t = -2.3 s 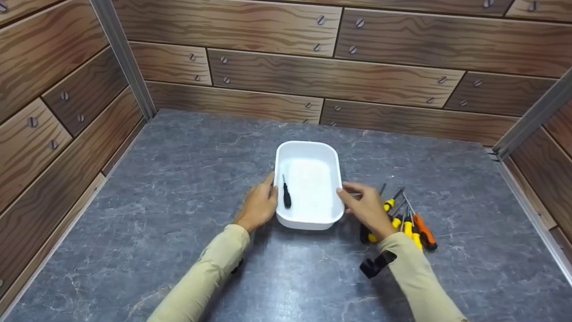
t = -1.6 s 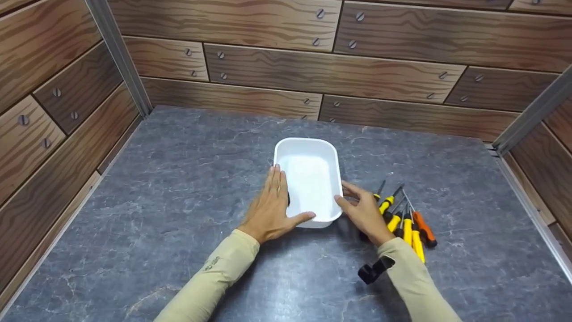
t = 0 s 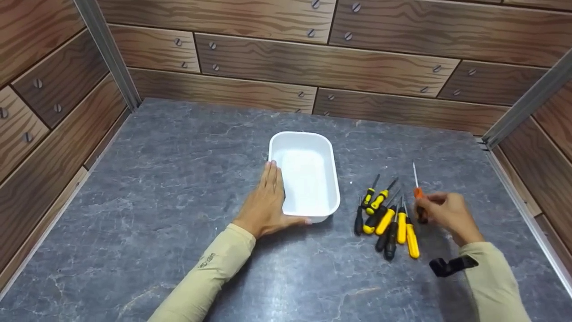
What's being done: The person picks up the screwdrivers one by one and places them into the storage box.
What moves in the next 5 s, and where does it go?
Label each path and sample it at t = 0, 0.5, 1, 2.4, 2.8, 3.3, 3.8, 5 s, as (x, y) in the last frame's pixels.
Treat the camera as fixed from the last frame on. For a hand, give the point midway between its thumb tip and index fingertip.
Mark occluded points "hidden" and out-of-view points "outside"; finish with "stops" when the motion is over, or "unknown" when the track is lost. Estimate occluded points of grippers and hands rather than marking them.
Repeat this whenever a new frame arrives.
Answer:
orange and black screwdriver: (418, 194) (346, 160) (296, 174) (284, 188) stops
yellow-handled screwdriver: (410, 232) (410, 232) (410, 232) (410, 232) (410, 232) (410, 232) (411, 233) (393, 188)
right hand: (420, 202) (350, 170) (304, 184) (295, 186) (344, 159) (412, 200) (415, 230) (398, 185)

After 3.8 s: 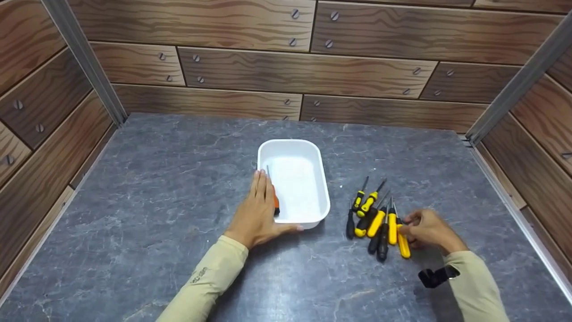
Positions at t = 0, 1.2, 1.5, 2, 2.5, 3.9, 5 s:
yellow-handled screwdriver: (402, 233) (381, 190) (344, 174) (299, 183) (284, 194) (280, 193) (279, 192)
right hand: (406, 229) (386, 186) (352, 173) (307, 182) (294, 193) (288, 192) (396, 198)

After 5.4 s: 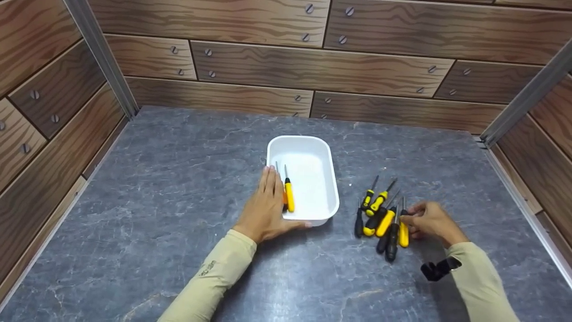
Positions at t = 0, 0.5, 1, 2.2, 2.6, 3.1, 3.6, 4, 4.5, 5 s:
yellow-handled screwdriver: (404, 223) (407, 216) (373, 173) (296, 188) stops
right hand: (408, 220) (414, 210) (384, 170) (305, 185) (304, 188) (304, 187) (319, 165) (369, 161) (402, 209) (400, 227)

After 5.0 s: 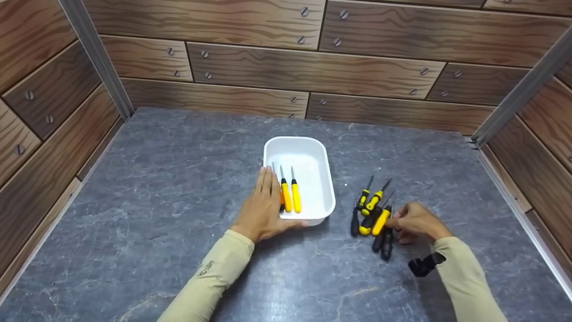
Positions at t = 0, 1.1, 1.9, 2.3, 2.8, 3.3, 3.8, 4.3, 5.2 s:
large black screwdriver: (389, 234) (370, 197) (307, 188) (301, 194) stops
small black screwdriver: (379, 239) (379, 239) (379, 239) (379, 239) (379, 239) (379, 239) (379, 239) (385, 234) (400, 228)
right hand: (394, 226) (375, 186) (315, 176) (309, 187) (306, 190) (330, 171) (388, 194) (392, 232) (403, 224)

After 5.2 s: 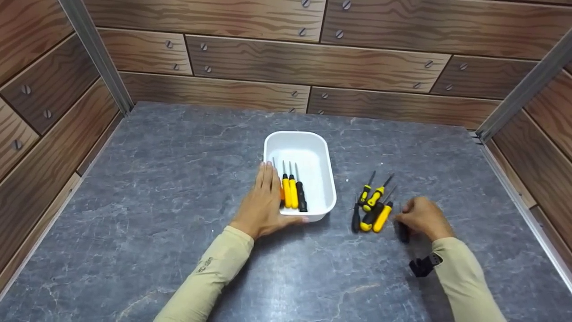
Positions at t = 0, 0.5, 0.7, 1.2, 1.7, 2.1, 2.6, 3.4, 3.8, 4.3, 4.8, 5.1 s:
small black screwdriver: (402, 225) (408, 210) (393, 191) (331, 170) (306, 188) (305, 196) (305, 197) (304, 192) stops
yellow-handled screwdriver: (386, 211) (386, 211) (386, 211) (386, 211) (386, 211) (386, 211) (386, 211) (386, 211) (386, 211) (394, 216) (396, 202) (366, 175)
right hand: (405, 220) (410, 204) (399, 185) (342, 166) (317, 181) (316, 185) (314, 185) (367, 168) (397, 204) (397, 213) (398, 194) (371, 169)

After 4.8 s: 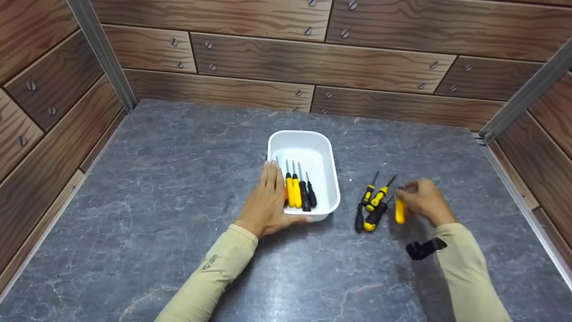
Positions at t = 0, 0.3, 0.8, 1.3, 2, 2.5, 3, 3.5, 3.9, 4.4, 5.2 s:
yellow-handled screwdriver: (399, 202) (370, 175) (336, 169) (320, 179) (319, 204) (319, 196) (319, 187) stops
right hand: (401, 195) (375, 169) (341, 163) (325, 172) (321, 184) (320, 186) (329, 172) (371, 176) (391, 204) (390, 208) (393, 211)

